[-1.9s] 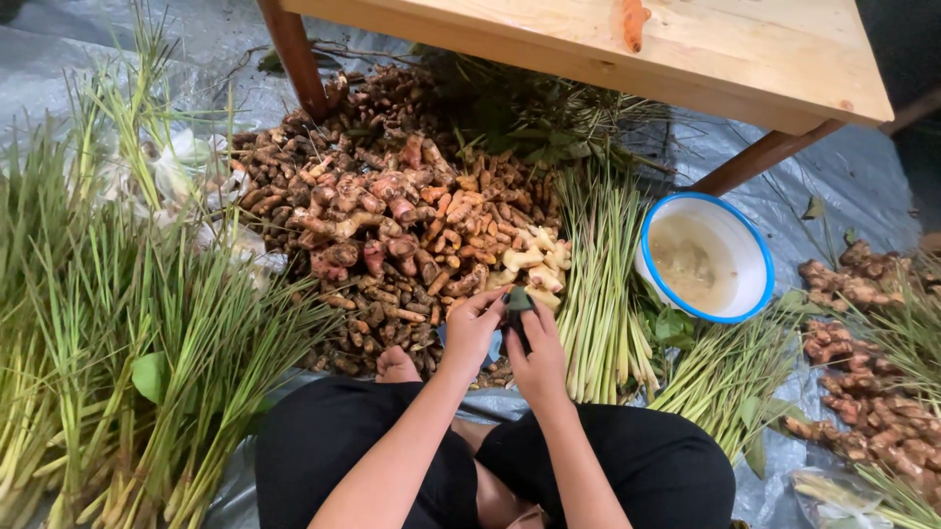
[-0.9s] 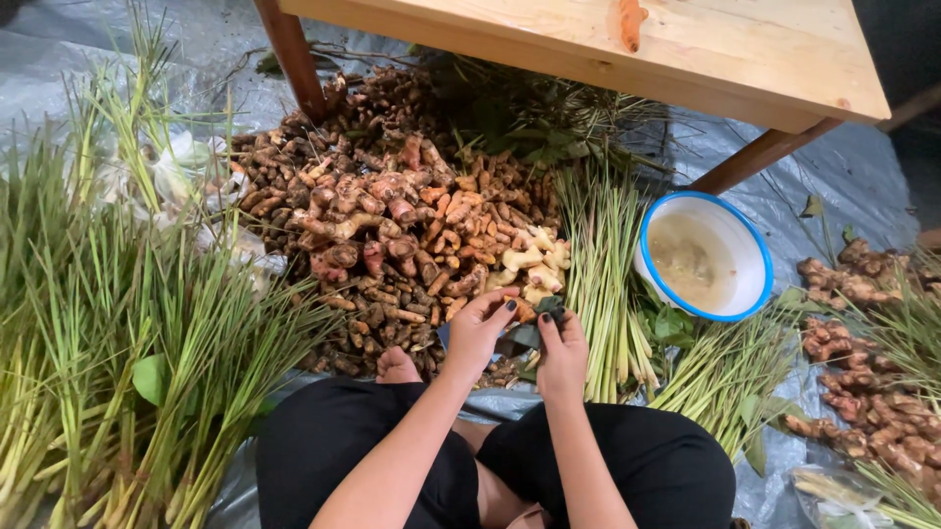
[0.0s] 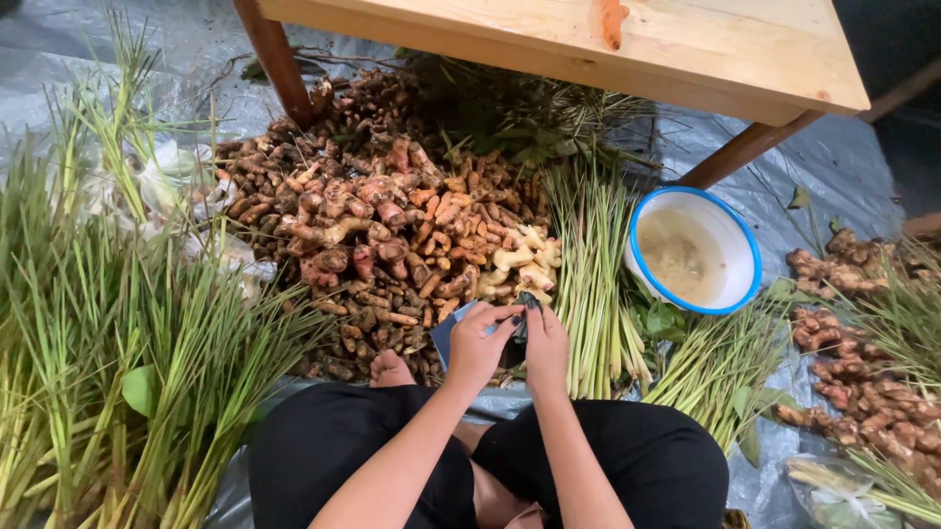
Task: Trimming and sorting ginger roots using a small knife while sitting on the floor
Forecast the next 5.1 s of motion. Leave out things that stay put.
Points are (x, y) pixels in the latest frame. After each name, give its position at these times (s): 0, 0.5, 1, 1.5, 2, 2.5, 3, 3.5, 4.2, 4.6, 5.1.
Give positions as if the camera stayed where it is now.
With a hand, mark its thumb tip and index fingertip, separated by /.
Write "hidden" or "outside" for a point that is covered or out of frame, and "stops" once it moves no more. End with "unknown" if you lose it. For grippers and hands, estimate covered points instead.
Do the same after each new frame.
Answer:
dark green cloth: (525, 309) (528, 317) (526, 322) (536, 320) (524, 331) (551, 326) (539, 324) (557, 324) (538, 313) (560, 329) (538, 321)
small turmeric root: (510, 304) (513, 308) (516, 311) (519, 313) (513, 301) (550, 315) (529, 329) (526, 332) (520, 311) (541, 328) (524, 316)
left hand: (519, 321)/(522, 309) (518, 316)/(523, 307) (519, 315)/(511, 296) (521, 317)/(522, 313) (498, 303)/(494, 293) (511, 319)/(506, 330) (534, 324)/(533, 313) (522, 318)/(519, 311) (515, 315)/(509, 313) (529, 327)/(522, 321) (527, 321)/(521, 310)
right hand: (531, 305)/(522, 320) (527, 310)/(523, 315) (520, 320)/(529, 322) (543, 313)/(537, 322) (545, 317)/(539, 312) (557, 313)/(556, 305) (534, 324)/(533, 338) (565, 323)/(551, 333) (532, 322)/(536, 312) (565, 307)/(551, 315) (535, 334)/(532, 331)

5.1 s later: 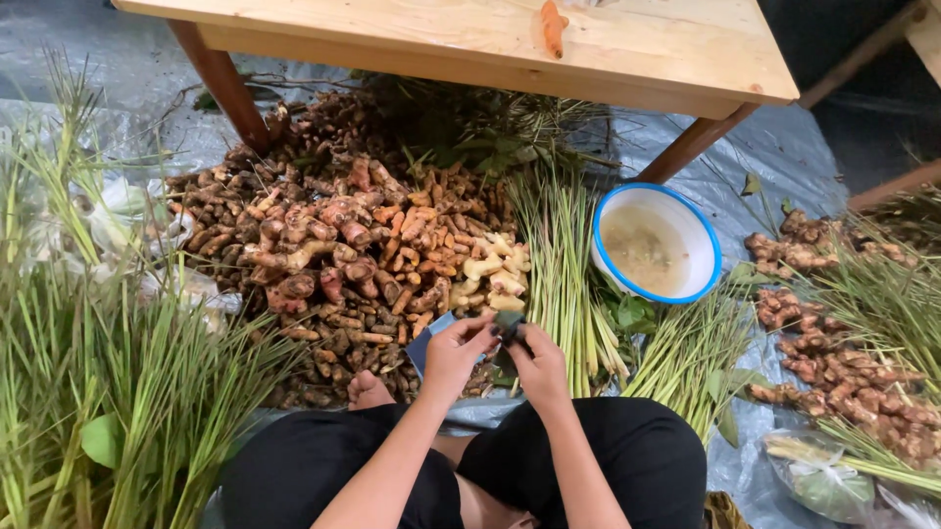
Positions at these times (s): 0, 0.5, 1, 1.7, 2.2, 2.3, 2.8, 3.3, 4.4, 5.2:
dark green cloth: (509, 326) (522, 329) (511, 331) (509, 334) (505, 331) (505, 332) (508, 332) (512, 337) hidden (559, 172)
small turmeric root: (494, 323) (505, 330) (498, 328) hidden hidden hidden (495, 323) (504, 332) (568, 83) (565, 33)
left hand: (496, 327)/(490, 317) (505, 336)/(502, 330) (499, 340)/(499, 330) (497, 336)/(500, 328) (497, 343)/(499, 335) (500, 346)/(504, 339) (494, 333)/(492, 312) (502, 334)/(500, 328) (461, 289)/(449, 264) (433, 285)/(435, 274)
right hand: (507, 340)/(503, 337) (526, 318)/(521, 322) (515, 329)/(511, 329) (532, 323)/(522, 318) (513, 329)/(511, 340) (511, 324)/(511, 333) (508, 333)/(504, 330) (526, 314)/(518, 320) (582, 101)/(583, 103) (553, 120)/(574, 111)

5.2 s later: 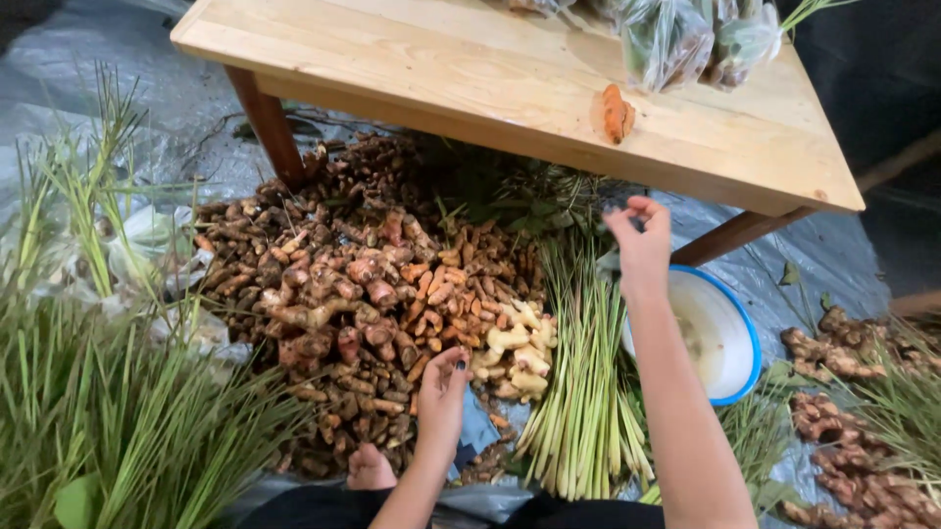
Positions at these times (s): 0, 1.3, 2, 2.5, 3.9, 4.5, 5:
dark green cloth: (609, 264) (539, 421) (530, 420) (528, 416) (540, 449) (581, 417) (518, 434)
left hand: (458, 367)/(461, 352) (464, 355)/(451, 352) (523, 424)/(515, 408) (527, 432)/(528, 418) (527, 413)/(534, 398) (511, 414)/(513, 403) (515, 418)/(514, 408)
right hand: (609, 212)/(631, 204) (555, 415)/(552, 402) (531, 440)/(525, 414) (541, 409)/(525, 413) (535, 432)/(526, 425) (602, 414)/(580, 420) (524, 448)/(519, 416)

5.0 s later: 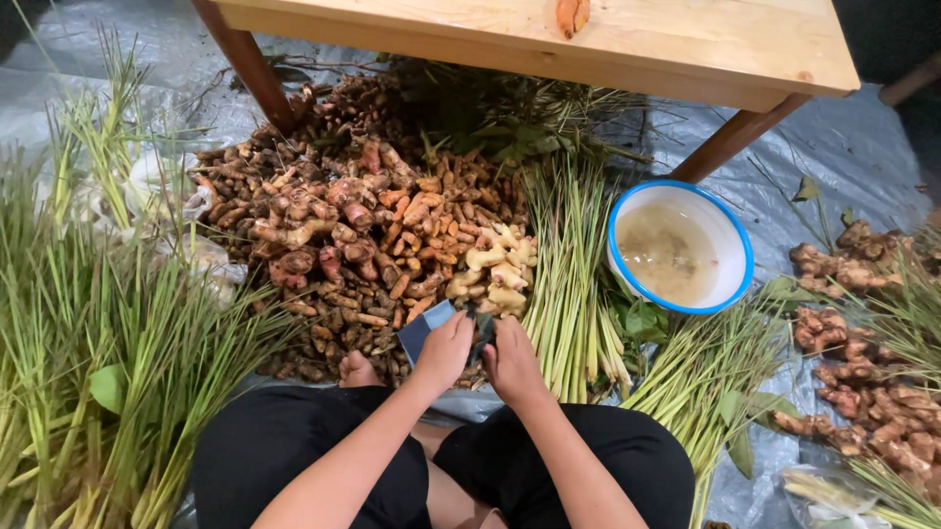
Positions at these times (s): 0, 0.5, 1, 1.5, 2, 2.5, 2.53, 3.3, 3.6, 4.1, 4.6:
dark green cloth: (482, 334) (503, 346) (516, 331) (497, 330) (517, 330) (544, 311) (539, 312) (494, 331) (512, 341) (513, 340) (519, 322)
thick turmeric root: (470, 326) (494, 343) (483, 328) (487, 342) (499, 326) (492, 330) (492, 329) (483, 342) (491, 344) (481, 316) (503, 320)
left hand: (472, 314)/(479, 311) (495, 341)/(490, 344) (477, 306)/(488, 335) (468, 308)/(487, 342) (495, 339)/(500, 348) (482, 328)/(489, 330) (482, 328)/(488, 331) (482, 331)/(472, 354) (483, 334)/(493, 351) (469, 311)/(487, 323) (496, 354)/(494, 306)
right hand: (484, 344)/(486, 320) (516, 320)/(504, 338) (526, 319)/(513, 313) (494, 343)/(489, 332) (500, 317)/(505, 324) (565, 307)/(549, 309) (564, 310)/(542, 308) (510, 327)/(504, 338) (524, 321)/(517, 325) (527, 326)/(523, 318) (504, 323)/(508, 312)

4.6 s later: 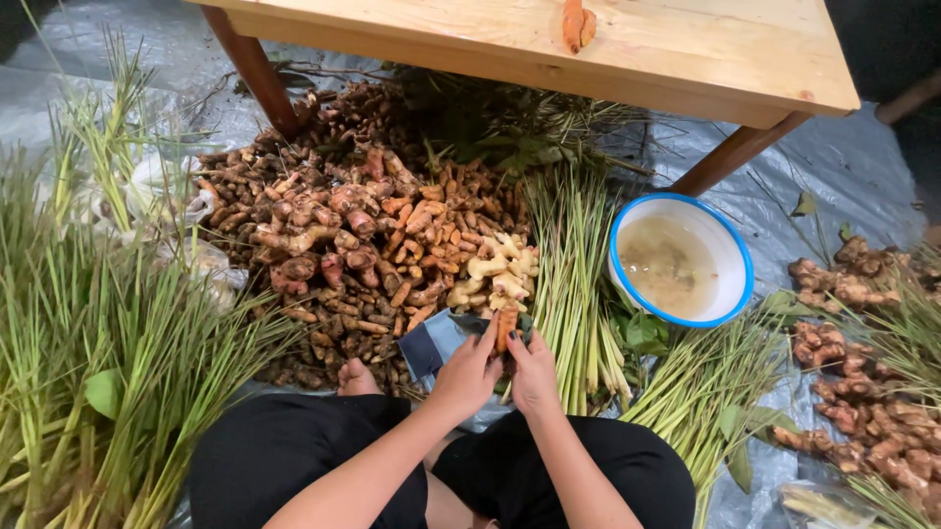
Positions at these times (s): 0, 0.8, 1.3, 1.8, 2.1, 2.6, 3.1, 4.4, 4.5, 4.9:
dark green cloth: (522, 329) (498, 341) (500, 342) (521, 330) (499, 346) (497, 338) (496, 342) (500, 338) (503, 346) (487, 342)
thick turmeric root: (506, 326) (495, 348) (483, 341) (493, 339) (486, 346) hidden hidden (500, 358) (503, 358) (481, 347)
left hand: (499, 361)/(497, 312) (487, 332)/(481, 348) (474, 325)/(474, 336) (481, 330)/(480, 334) (477, 329)/(477, 340) (487, 338)/(485, 346) (484, 338)/(486, 347) (487, 336)/(486, 349) (489, 337)/(485, 353) (474, 323)/(476, 343)
right hand: (506, 329)/(510, 319) (506, 335)/(515, 361) (488, 346)/(493, 337) (551, 320)/(520, 316) (490, 342)/(488, 328) (509, 338)/(501, 332) (505, 343)/(501, 338) (512, 332)/(502, 342) (503, 332)/(496, 344) (490, 348)/(483, 337)

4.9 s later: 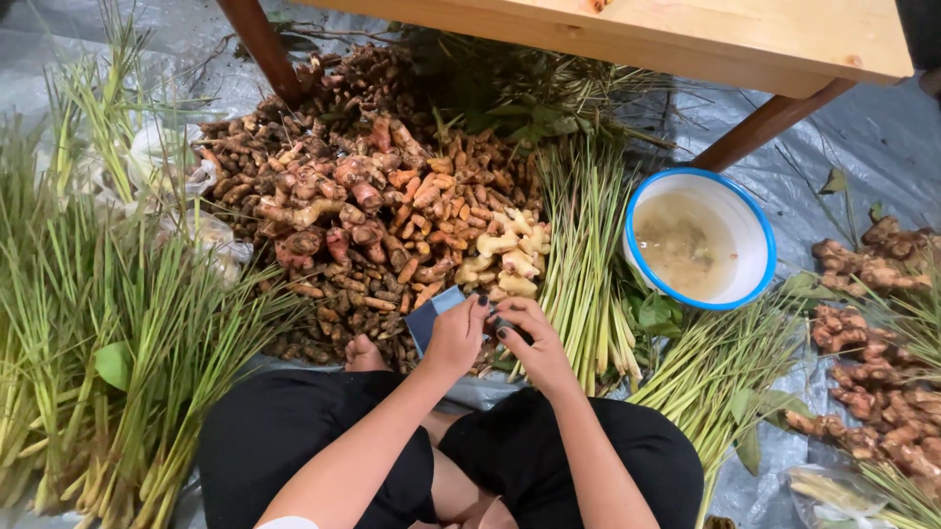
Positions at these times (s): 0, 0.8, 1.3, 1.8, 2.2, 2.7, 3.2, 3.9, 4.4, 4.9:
dark green cloth: (496, 323) (512, 318) (512, 326) (503, 332) (522, 322) (504, 371) (509, 335) (523, 222) outside outside
thick turmeric root: (490, 328) (497, 333) (514, 339) (505, 298) (516, 296) (502, 324) (480, 309) (502, 169) outside outside
left hand: (482, 303)/(485, 323) (484, 305)/(484, 317) (502, 319)/(499, 330) (492, 307)/(491, 317) (506, 311)/(491, 301) (523, 325)/(525, 316) (464, 274)/(485, 274) (440, 256)/(457, 231) (442, 243)/(471, 248) (457, 258)/(480, 256)
right hand: (499, 329)/(491, 318) (508, 315)/(502, 312) (530, 309)/(524, 315) (514, 310)/(504, 303) (526, 297)/(516, 307) (510, 322)/(496, 332) (503, 325)/(499, 325) (515, 206)/(516, 205) outside outside

